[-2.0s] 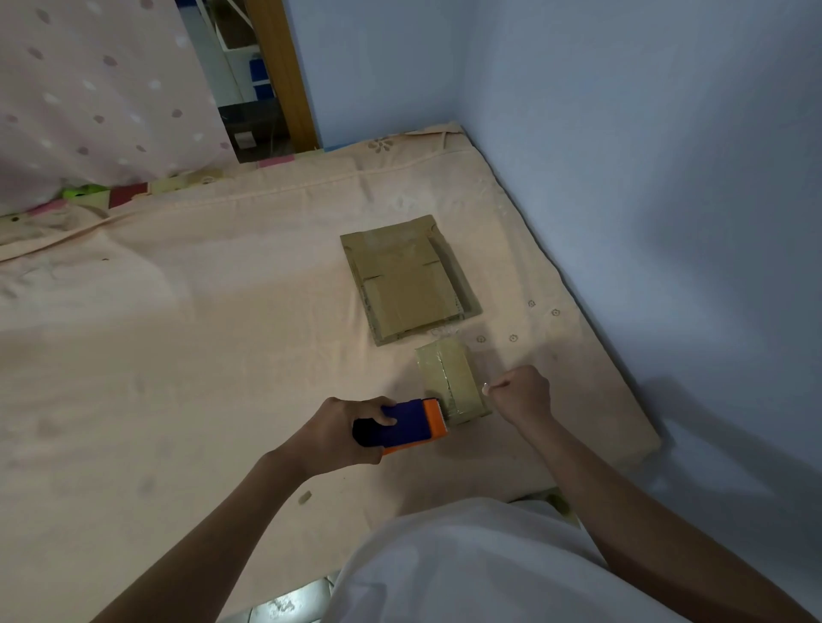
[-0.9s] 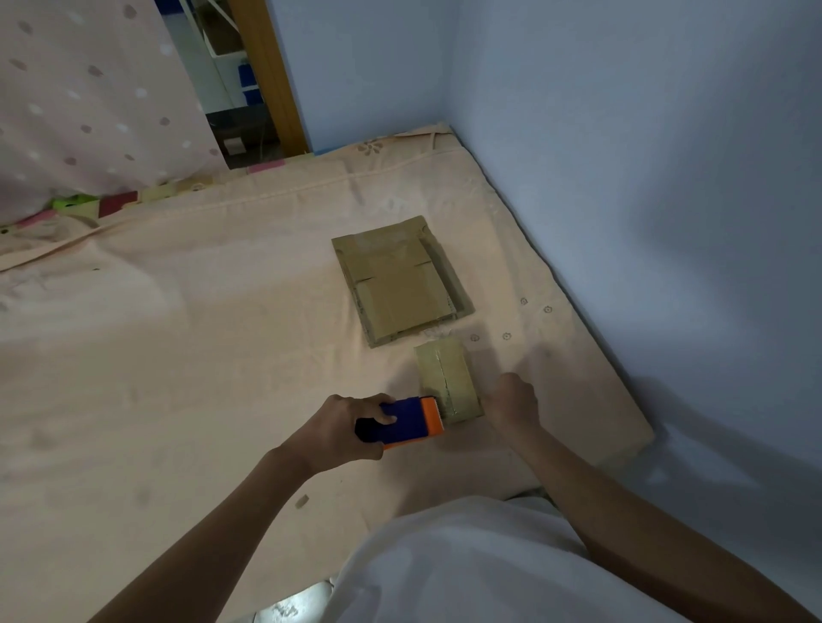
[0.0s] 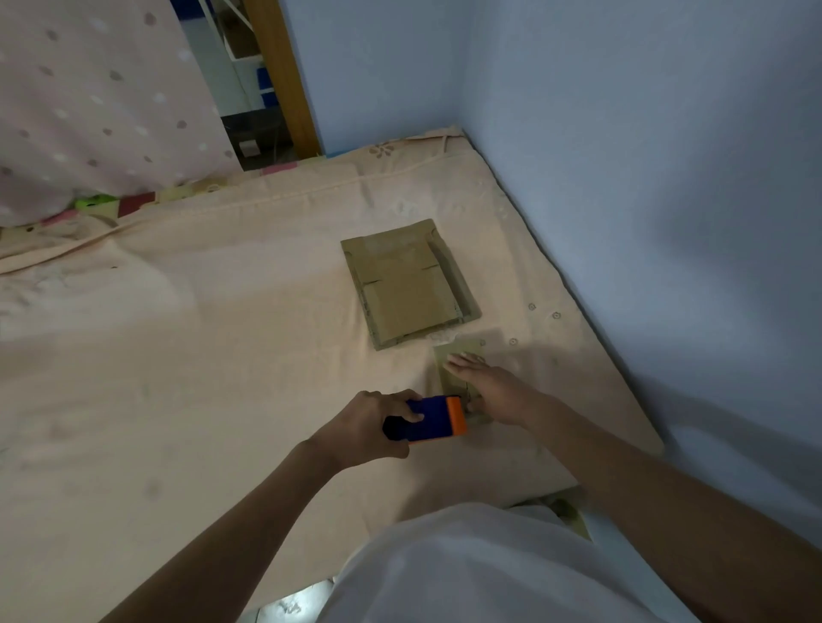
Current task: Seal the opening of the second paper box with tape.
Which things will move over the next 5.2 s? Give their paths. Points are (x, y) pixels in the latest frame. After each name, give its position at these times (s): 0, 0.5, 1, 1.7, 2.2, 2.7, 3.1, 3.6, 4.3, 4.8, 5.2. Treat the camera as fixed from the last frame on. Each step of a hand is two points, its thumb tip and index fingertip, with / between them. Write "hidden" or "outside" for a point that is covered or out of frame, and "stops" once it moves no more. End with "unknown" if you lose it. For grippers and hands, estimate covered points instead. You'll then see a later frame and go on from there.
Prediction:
blue and orange tape dispenser: (425, 420) (423, 418) (420, 417) (400, 416) (395, 415) (396, 413) (413, 415) (371, 416) stops
left hand: (403, 448)/(418, 427) (403, 447)/(418, 424) (402, 445)/(417, 421) (377, 439)/(397, 416) (371, 437)/(391, 416) (380, 434)/(393, 415) (421, 425)/(416, 411) (397, 412)/(386, 400) (371, 458)/(389, 421) (439, 415)/(439, 417) (437, 417)/(431, 415)

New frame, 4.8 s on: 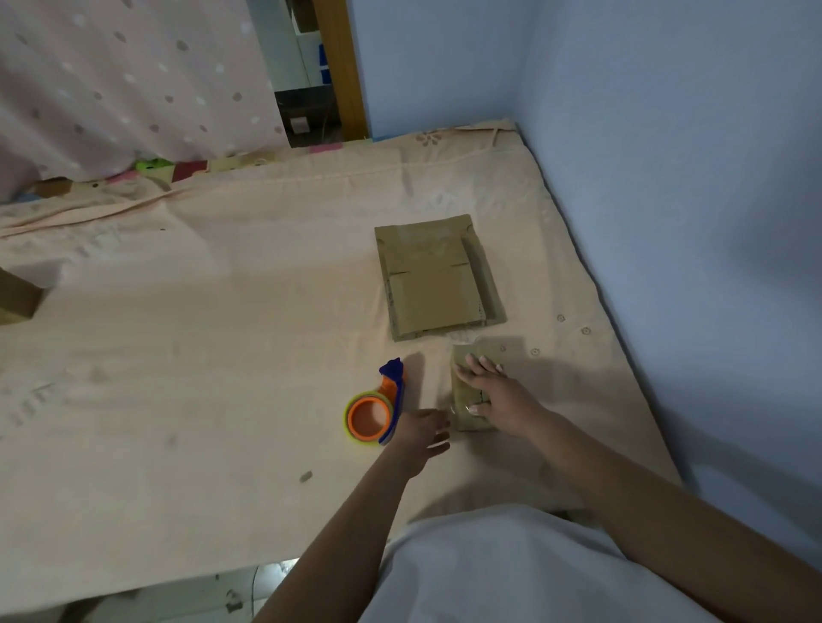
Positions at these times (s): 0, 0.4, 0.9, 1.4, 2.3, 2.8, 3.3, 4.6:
left hand: (447, 417)/(447, 418) (445, 418)/(439, 415) (451, 412)/(441, 409) (456, 410)/(442, 379) unknown
right hand: (472, 403)/(459, 358) (473, 403)/(460, 358) (472, 404)/(459, 359) (499, 384)/(479, 355) (520, 411)/(498, 383) (512, 430)/(499, 387) (527, 419)/(499, 388) (499, 420)/(497, 380)

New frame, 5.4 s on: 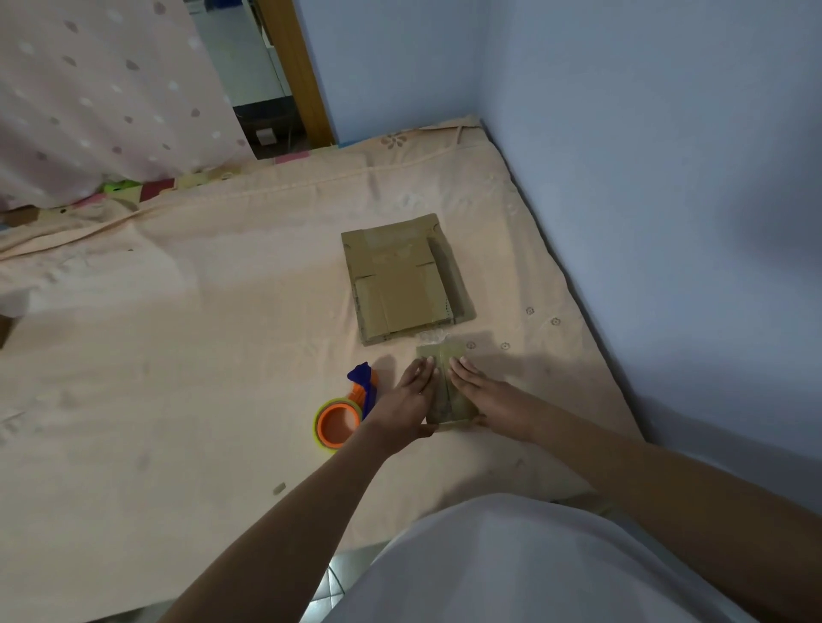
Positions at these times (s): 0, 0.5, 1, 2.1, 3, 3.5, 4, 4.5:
small brown cardboard box: (446, 387) (446, 383) (444, 388) (450, 377) (457, 401) (458, 398) (464, 408) (460, 405)
left hand: (438, 422)/(435, 359) (435, 419)/(434, 359) (422, 385)/(402, 354) (403, 364)/(417, 368) (450, 395)/(424, 388) (420, 402)/(431, 401) (429, 367)/(408, 366) (445, 392)/(415, 390)
right hand: (471, 412)/(451, 361) (472, 409)/(450, 361) (451, 372)/(456, 366) (488, 358)/(474, 358) (458, 385)/(461, 383) (498, 372)/(490, 389) (464, 373)/(476, 386) (469, 388)/(508, 375)

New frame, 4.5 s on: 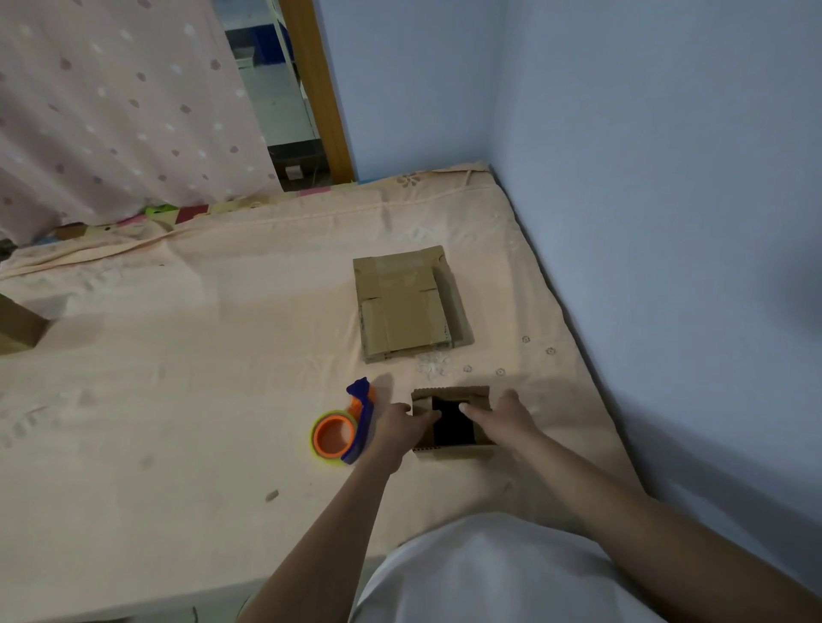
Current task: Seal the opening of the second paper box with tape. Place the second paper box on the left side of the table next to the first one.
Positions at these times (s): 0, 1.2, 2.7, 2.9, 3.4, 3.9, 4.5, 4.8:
small brown cardboard box: (452, 423) (456, 420) (187, 474) (96, 501) outside outside outside outside
left hand: (438, 409)/(410, 406) (414, 407)/(417, 406) (101, 479)/(130, 476) outside/(28, 510) outside outside outside outside
right hand: (461, 406)/(501, 398) (491, 396)/(489, 405) (213, 425)/(224, 447) (125, 446)/(142, 474) outside/(31, 418) outside/(34, 415) outside outside

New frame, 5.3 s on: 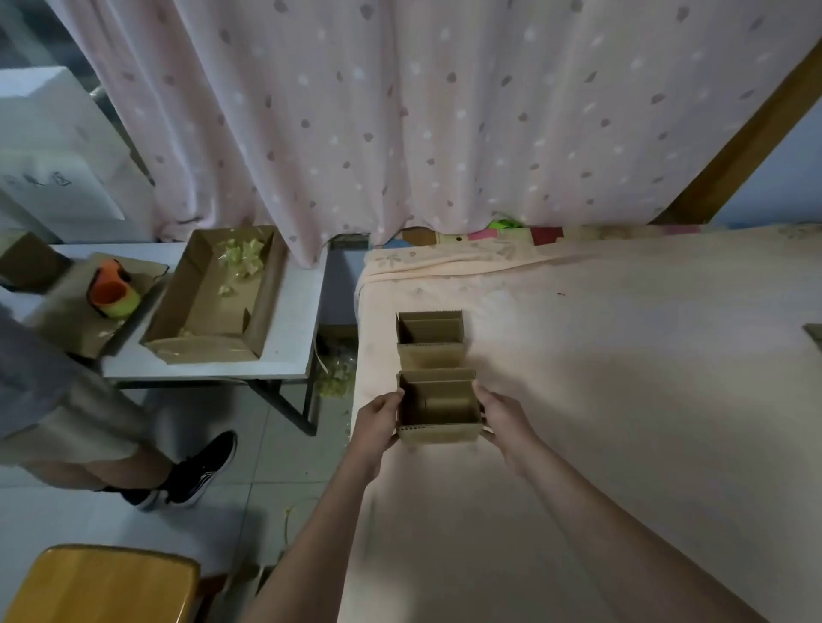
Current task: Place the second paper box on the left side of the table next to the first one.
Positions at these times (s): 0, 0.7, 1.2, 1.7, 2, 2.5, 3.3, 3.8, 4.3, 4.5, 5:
small brown cardboard box: (439, 406) (436, 376) (438, 372) (427, 381) (430, 383) (429, 387) (442, 383) (444, 373) (438, 378) (441, 377) (450, 378)
small brown cardboard box: (430, 338) (430, 338) (430, 338) (430, 338) (430, 338) (417, 342) (447, 332) stops
left hand: (401, 389)/(406, 395) (405, 356)/(411, 359) (399, 353)/(407, 355) (395, 362)/(396, 365) (400, 363)/(398, 366) (395, 369)/(393, 364) (403, 369)/(411, 378) (397, 361)/(408, 370) (406, 355)/(408, 355) (405, 352)/(412, 350) (418, 357)/(420, 356)
right hand: (470, 377)/(464, 392) (460, 352)/(455, 361) (465, 349)/(454, 358) (455, 352)/(448, 367) (456, 354)/(450, 365) (442, 342)/(447, 350) (484, 340)/(478, 344) (483, 336)/(479, 339) (470, 325)/(482, 341) (469, 350)/(465, 364) (476, 354)/(469, 361)

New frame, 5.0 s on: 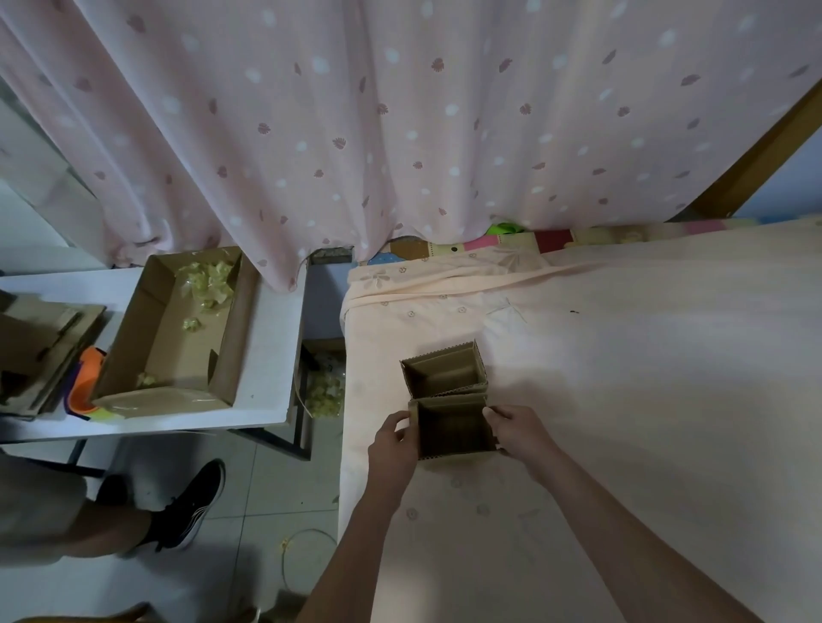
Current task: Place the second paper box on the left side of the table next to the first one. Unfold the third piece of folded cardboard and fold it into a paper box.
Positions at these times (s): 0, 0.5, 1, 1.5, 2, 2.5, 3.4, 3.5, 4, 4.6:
left hand: (414, 416)/(416, 411) (405, 436)/(403, 423) (445, 455)/(434, 430) (678, 544)/(650, 500) outside outside outside outside outside outside
right hand: (484, 406)/(477, 417) (482, 414)/(479, 422) (500, 447)/(509, 416) (739, 565)/(750, 521) outside outside outside outside outside outside

